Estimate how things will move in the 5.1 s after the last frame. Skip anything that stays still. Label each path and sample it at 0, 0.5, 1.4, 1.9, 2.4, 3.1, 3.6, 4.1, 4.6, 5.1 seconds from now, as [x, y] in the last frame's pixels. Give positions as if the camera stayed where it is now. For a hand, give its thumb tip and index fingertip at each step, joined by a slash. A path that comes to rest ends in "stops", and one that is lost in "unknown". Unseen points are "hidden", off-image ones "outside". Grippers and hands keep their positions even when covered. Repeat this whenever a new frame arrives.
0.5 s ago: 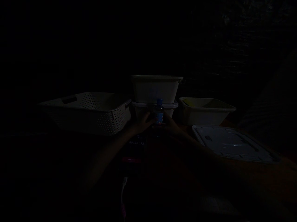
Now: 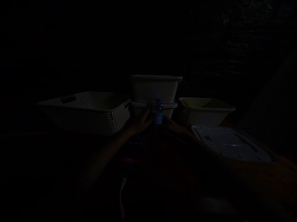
right hand: [157, 127]/[153, 116] [154, 129]/[151, 118] [156, 134]/[150, 127] [155, 134]/[151, 126] [156, 133]/[151, 126] [156, 130]/[151, 125] stops

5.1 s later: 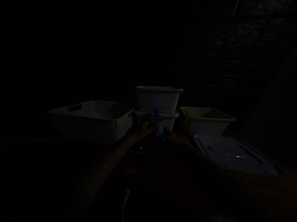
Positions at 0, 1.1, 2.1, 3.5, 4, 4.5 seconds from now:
left hand: [158, 125]/[157, 125] [161, 134]/[157, 124] stops

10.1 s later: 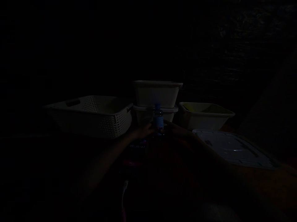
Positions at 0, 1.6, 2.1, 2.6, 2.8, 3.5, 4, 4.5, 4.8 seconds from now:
left hand: [158, 128]/[158, 128] [159, 129]/[159, 130] [159, 129]/[159, 129] [159, 128]/[159, 128] [159, 132]/[160, 129] [161, 136]/[160, 130] [160, 136]/[160, 130] unknown

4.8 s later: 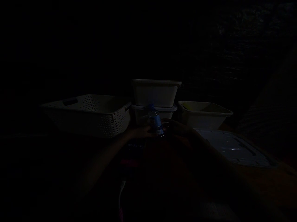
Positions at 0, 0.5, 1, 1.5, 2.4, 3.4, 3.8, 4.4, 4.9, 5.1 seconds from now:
right hand: [165, 131]/[160, 124] [164, 131]/[161, 125] [159, 131]/[156, 126] [161, 132]/[155, 124] [160, 128]/[154, 123] [159, 128]/[154, 123] stops

